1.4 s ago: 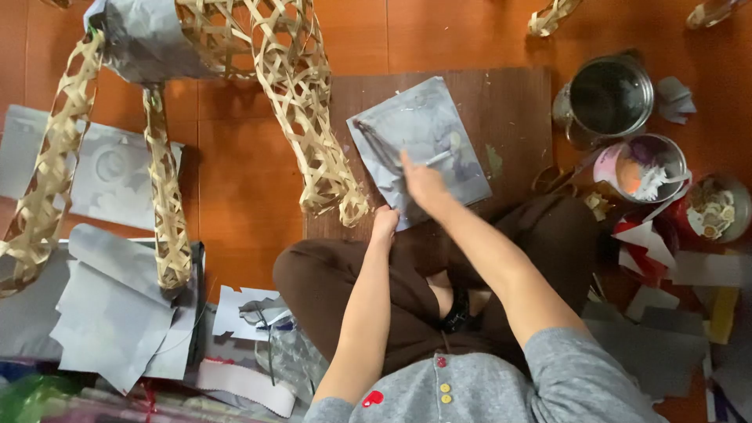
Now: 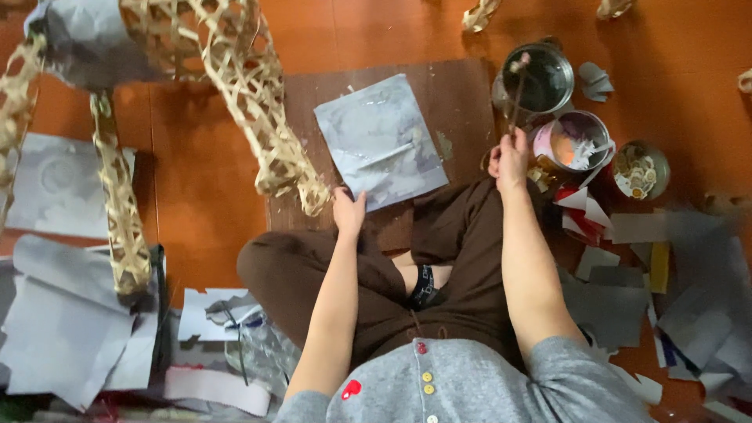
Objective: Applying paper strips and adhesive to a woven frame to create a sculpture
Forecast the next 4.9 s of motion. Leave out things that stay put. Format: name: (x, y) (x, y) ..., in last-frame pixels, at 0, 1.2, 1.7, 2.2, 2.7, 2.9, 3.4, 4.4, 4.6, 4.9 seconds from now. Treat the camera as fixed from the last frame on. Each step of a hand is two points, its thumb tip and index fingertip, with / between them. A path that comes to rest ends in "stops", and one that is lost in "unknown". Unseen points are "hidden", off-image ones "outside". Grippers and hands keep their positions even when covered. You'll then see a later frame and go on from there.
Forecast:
woven bamboo animal frame: (159, 49) (159, 49) (159, 49) (159, 49) (159, 49) (159, 49) (159, 49) (129, 68) (132, 77) (169, 129)
thin glue applicator sticks: (517, 103) (382, 133) (408, 116) (387, 223) (369, 196) (426, 149) hidden hidden hidden hidden
gray patterned paper sheet: (381, 141) (379, 146) (375, 145) (380, 144) (381, 142) (379, 143) (382, 147) (491, 234) (494, 275) (444, 349)
left hand: (365, 194)/(348, 191) (365, 197)/(362, 195) (362, 203)/(358, 195) (363, 192)/(364, 195) (365, 196)/(365, 194) (368, 196)/(368, 193) (377, 182)/(378, 183) (248, 126)/(275, 109) (294, 140)/(273, 111) (335, 196)/(351, 195)
right hand: (506, 134)/(507, 126) (391, 174)/(388, 146) (415, 148)/(413, 128) (405, 252)/(399, 233) (394, 231)/(388, 207) (419, 161)/(420, 159) (491, 126)/(496, 133) (611, 246)/(595, 216) (612, 254)/(593, 246) (529, 286)/(514, 293)

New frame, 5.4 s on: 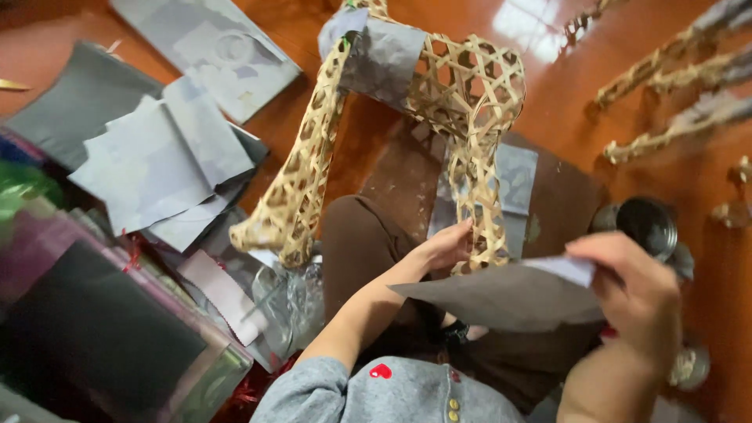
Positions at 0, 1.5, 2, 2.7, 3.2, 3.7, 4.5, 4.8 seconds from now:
gray patterned paper sheet: (505, 296) (484, 172) (478, 172) (491, 156) (485, 163) (493, 155) (484, 166) (483, 167)
left hand: (472, 219)/(485, 228) (451, 152)/(443, 159) (446, 150)/(447, 151) (511, 156)/(472, 131) (499, 157)/(486, 151) (499, 158)/(486, 154) (494, 153)/(482, 146) (492, 155)/(478, 148)
right hand: (582, 261)/(572, 255) (496, 113)/(515, 84) (477, 138)/(535, 117) (518, 139)/(494, 147) (482, 208)/(496, 186) (444, 274)/(467, 247) (520, 194)/(516, 196) (502, 170)/(513, 170)

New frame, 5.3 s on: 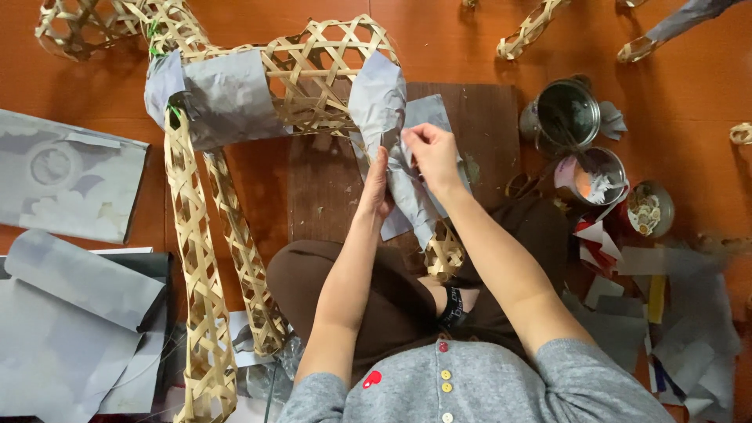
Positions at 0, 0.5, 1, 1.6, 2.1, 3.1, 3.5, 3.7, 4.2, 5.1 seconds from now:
woven bamboo animal frame: (270, 94) (271, 95) (275, 96) (209, 22) (183, 5) stops
thin glue applicator sticks: (578, 149) (578, 149) (578, 149) (578, 149) (578, 149) (599, 131) (593, 126) (598, 126) (559, 132) (424, 167)
gray patterned paper sheet: (390, 141) (387, 143) (391, 142) (293, 35) stops
gray patterned paper sheet: (425, 135) (425, 135) (425, 135) (425, 135) (411, 164) (432, 155) (431, 157) (427, 157) (412, 155) (398, 156)
left hand: (384, 140)/(393, 139) (374, 139)/(397, 141) (406, 147)/(361, 133) (286, 151)/(279, 146) (306, 159)/(310, 163) (384, 207)/(373, 201) (379, 202)/(374, 196) (386, 198)/(375, 197) (392, 198)/(384, 190) (387, 209)/(382, 202)
right hand: (403, 132)/(402, 137) (391, 150)/(389, 143) (431, 164)/(422, 166) (359, 120)/(347, 123) (400, 191)/(413, 163) (560, 150)/(561, 145) (548, 160)/(545, 150) (553, 161)/(551, 154) (545, 173)/(538, 161) (439, 183)/(436, 182)

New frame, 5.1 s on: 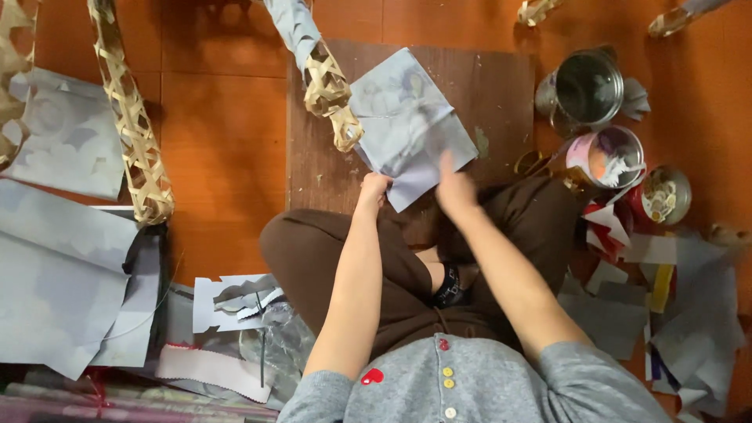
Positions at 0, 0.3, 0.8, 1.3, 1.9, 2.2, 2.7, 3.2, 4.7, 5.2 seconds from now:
thin glue applicator sticks: (435, 141) (462, 160) (591, 112) (617, 106) (574, 106) (439, 186) (470, 205) (493, 118) (409, 170) (478, 201)
gray patterned paper sheet: (409, 129) (408, 125) (422, 128) (419, 123) stops
stack of gray paper sheets: hidden (401, 123) (380, 111) stops
left hand: (394, 185)/(389, 178) (389, 177)/(385, 175) (391, 166)/(384, 170) (391, 166)/(387, 163) (396, 164)/(395, 164) (396, 159)/(394, 163) (401, 169)/(397, 169) (400, 179)/(399, 179) (393, 161)/(384, 167) (385, 165)/(383, 166)
right hand: (450, 160)/(446, 159) (466, 200)/(462, 189) (567, 126)/(571, 122) (568, 141)/(561, 135) (546, 152)/(536, 144) (446, 229)/(440, 209) (469, 228)/(465, 218) (477, 175)/(483, 146) (443, 221)/(422, 193) (486, 233)/(488, 232)

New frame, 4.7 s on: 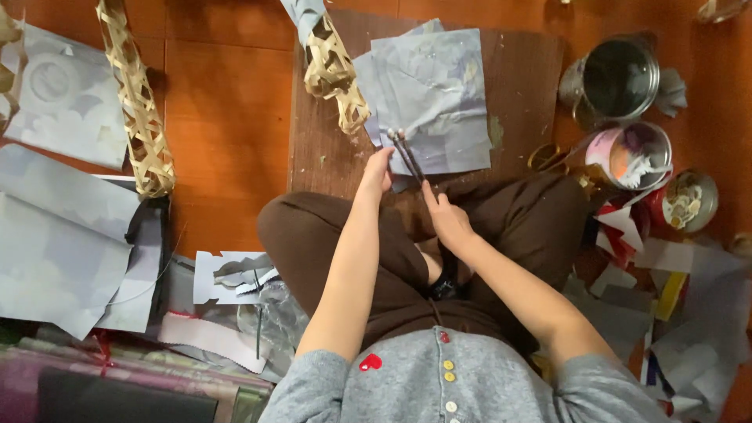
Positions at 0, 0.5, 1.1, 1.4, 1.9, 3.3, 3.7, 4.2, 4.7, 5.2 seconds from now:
woven bamboo animal frame: (200, 18) (200, 18) (200, 18) (200, 18) (200, 18) (200, 18) (200, 18) (200, 18) (200, 18) outside
thin glue applicator sticks: (409, 160) (474, 196) (613, 108) (584, 97) (501, 118) (391, 72) (571, 85) hidden hidden hidden
gray patterned paper sheet: (430, 102) (432, 101) (434, 107) (433, 108) (428, 104) (433, 101) (444, 115) (442, 125) (465, 163) (536, 209)
left hand: (400, 144)/(391, 148) (392, 146)/(391, 147) (397, 150)/(394, 150) (400, 150)/(398, 150) (400, 156)/(391, 153) (400, 155)/(398, 154) (410, 156)/(410, 158) (415, 169)/(410, 173) (276, 181)/(290, 182) outside
right hand: (446, 211)/(426, 181) (488, 227)/(491, 226) (614, 140)/(620, 144) (584, 126)/(571, 121) (518, 153)/(507, 151) (416, 115)/(409, 88) (561, 90)/(567, 86) (506, 143)/(499, 139) (531, 158)/(533, 153) (624, 207)/(637, 206)

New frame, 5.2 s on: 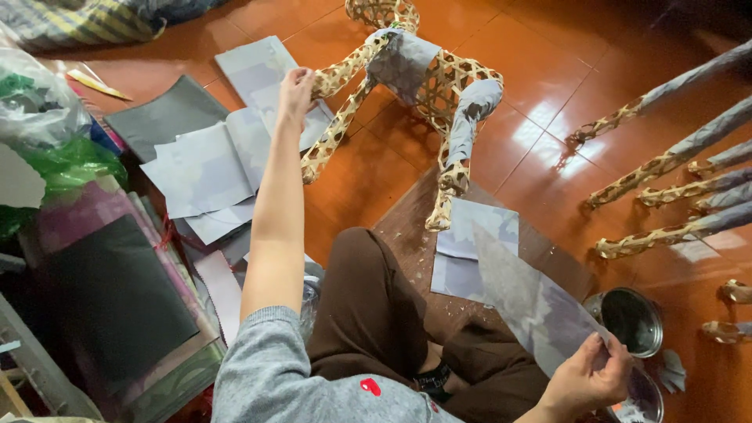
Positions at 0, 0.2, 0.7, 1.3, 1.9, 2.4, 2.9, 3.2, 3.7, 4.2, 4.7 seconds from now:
woven bamboo animal frame: (429, 78) (437, 74) (467, 100) (468, 137) (464, 122) (464, 122) (465, 129) (467, 130) (470, 122) (476, 124) (477, 115)
gray patterned paper sheet: (541, 311) (534, 317) (524, 337) (500, 295) (423, 190) (431, 186) (425, 190) (423, 189) (423, 178) (426, 178) (436, 177)
left hand: (312, 70)/(311, 71) (369, 57)/(363, 45) (483, 167)/(504, 140) (465, 282)/(475, 290) (389, 167)/(375, 140) (420, 147)/(421, 134) (415, 143)/(423, 131) (401, 146)/(394, 129) (428, 161)/(403, 149) (427, 157)/(400, 145) (429, 155)/(402, 142)
right hand: (600, 336)/(609, 338) (601, 338)/(606, 338) (590, 358)/(579, 350) (517, 193)/(519, 202) (410, 129)/(423, 134) (418, 129)/(419, 126) (407, 179)/(424, 160) (407, 177)/(419, 158) (424, 182)/(434, 160) (466, 195)/(435, 206) (481, 194)/(459, 196)

